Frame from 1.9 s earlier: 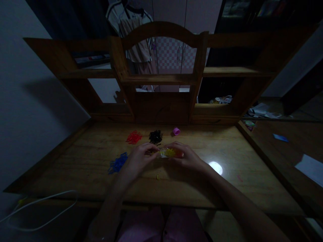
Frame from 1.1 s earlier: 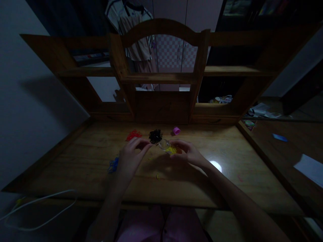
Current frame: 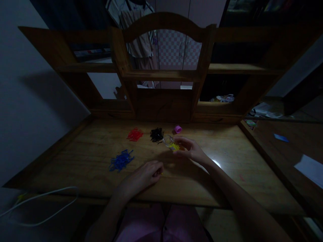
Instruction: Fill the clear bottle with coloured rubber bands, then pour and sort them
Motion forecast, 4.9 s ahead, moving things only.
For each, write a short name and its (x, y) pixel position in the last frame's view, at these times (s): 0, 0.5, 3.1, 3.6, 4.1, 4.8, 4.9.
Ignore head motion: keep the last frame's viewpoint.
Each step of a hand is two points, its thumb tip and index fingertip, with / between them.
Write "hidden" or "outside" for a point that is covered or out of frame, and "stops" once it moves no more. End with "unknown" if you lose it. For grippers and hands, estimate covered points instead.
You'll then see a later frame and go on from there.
clear plastic bottle: (173, 145) (171, 150) (137, 154) (132, 156) (132, 153) (136, 150) (137, 150)
yellow rubber band: (160, 163) (161, 149) hidden hidden hidden hidden hidden
bunch of blue rubber bands: (121, 160) (121, 160) (121, 160) (119, 161) (116, 158) (118, 149) (122, 146)
left hand: (158, 175)/(161, 176) (160, 148)/(160, 145) unknown
right hand: (175, 154)/(172, 141) (172, 158)/(168, 145) (146, 154)/(137, 152) (137, 159)/(129, 152) (131, 159)/(130, 149) (135, 155)/(134, 145) (135, 154)/(134, 144)

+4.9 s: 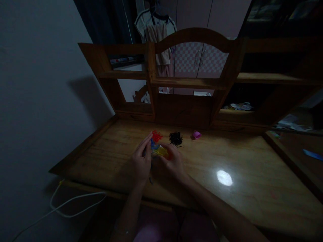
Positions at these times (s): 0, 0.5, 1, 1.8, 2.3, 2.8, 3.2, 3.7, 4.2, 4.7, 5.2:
clear plastic bottle: (161, 151) (163, 151) (161, 152) (164, 151) (165, 145) (172, 143) (172, 141) (166, 149) stops
bunch of blue rubber bands: (152, 147) (155, 146) (154, 150) (147, 164) (147, 164) (150, 169) (147, 163) (152, 143) (159, 144) (159, 147) (161, 147)
left hand: (150, 143)/(153, 136) (151, 142)/(156, 132) (143, 143)/(154, 129) (134, 161)/(137, 156) (150, 185)/(148, 158) (150, 173)/(155, 171) (149, 165)/(151, 165) (154, 144)/(153, 141) (154, 146)/(159, 145) (158, 145)/(159, 145) (157, 143)/(159, 143)
right hand: (160, 155)/(160, 145) (160, 154)/(160, 144) (157, 157)/(157, 145) (166, 160)/(165, 144) (165, 154)/(164, 141) (171, 144)/(172, 136) (170, 145)/(172, 136) (165, 155)/(162, 143) (164, 156)/(162, 143) stops

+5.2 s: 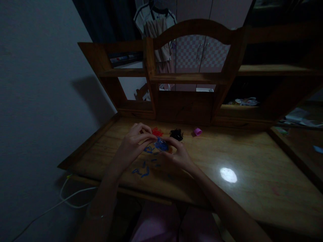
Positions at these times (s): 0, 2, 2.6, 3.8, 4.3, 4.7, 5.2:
clear plastic bottle: (164, 145) (165, 149) (162, 150) (164, 144) (167, 141) (168, 140) (165, 143)
bunch of blue rubber bands: (159, 143) hidden (152, 147) (145, 166) (147, 167) (153, 167) (154, 167)
right hand: (162, 152)/(161, 140) (167, 154)/(162, 144) (163, 157)/(159, 147) (164, 151)/(161, 138) (168, 147)/(166, 135) (169, 146)/(167, 134) (167, 149)/(163, 137)

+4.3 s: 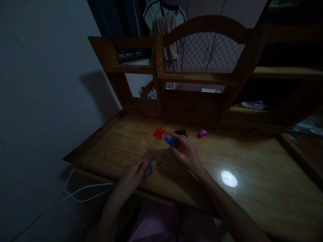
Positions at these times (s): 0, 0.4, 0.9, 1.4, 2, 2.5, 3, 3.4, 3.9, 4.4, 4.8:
bunch of blue rubber bands: (150, 166) (156, 166) (157, 167) (160, 166) (157, 173) (160, 173) (158, 176) (161, 177) (162, 174) (155, 141) (161, 141)
left hand: (147, 163)/(149, 164) (147, 153)/(152, 150) (152, 158)/(159, 157) (160, 161)/(167, 162) (154, 178)/(161, 172) (158, 176)/(162, 172) (157, 181)/(163, 170) (160, 181)/(167, 167) (158, 176)/(165, 166) (158, 143)/(157, 140) (161, 142)/(163, 140)

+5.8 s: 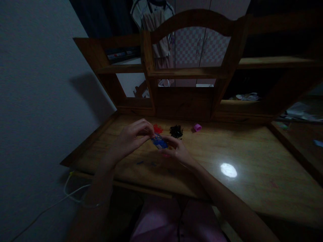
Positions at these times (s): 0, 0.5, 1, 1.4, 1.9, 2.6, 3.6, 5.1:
clear plastic bottle: (160, 143) (160, 144) (180, 130) (180, 132) stops
bunch of blue rubber bands: (156, 139) (159, 143) (182, 125) (181, 126) (182, 126) (182, 127) stops
left hand: (153, 135)/(154, 137) (156, 137)/(154, 135) (160, 145)/(165, 142) (159, 142)/(160, 143) (162, 142)/(162, 143) (173, 173)/(172, 173) (158, 166)/(158, 166) (140, 163)/(142, 162)
right hand: (161, 152)/(159, 137) (160, 153)/(158, 138) (180, 130)/(180, 124) (179, 131)/(180, 126) (182, 130)/(181, 127) (181, 131)/(181, 128) stops

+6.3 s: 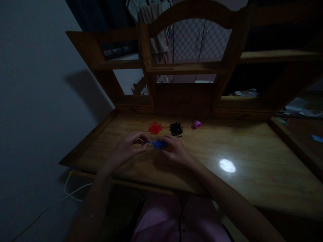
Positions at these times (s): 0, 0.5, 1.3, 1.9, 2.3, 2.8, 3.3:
clear plastic bottle: (161, 144) (161, 142) (158, 146) (155, 155) (160, 157) (167, 152) (158, 146)
bunch of blue rubber bands: (159, 144) (161, 142) (158, 144) (154, 153) (159, 156) (168, 151) (160, 143)
left hand: (149, 145)/(149, 142) (154, 139)/(154, 138) (150, 136)/(148, 129) (163, 155)/(159, 149) (167, 159)/(164, 149) (170, 158)/(167, 147) (164, 156)/(163, 152)
right hand: (162, 151)/(157, 139) (160, 149)/(158, 136) (158, 156)/(157, 141) (165, 162)/(153, 150) (173, 163)/(160, 166) (177, 153)/(173, 156) (161, 140)/(163, 132)

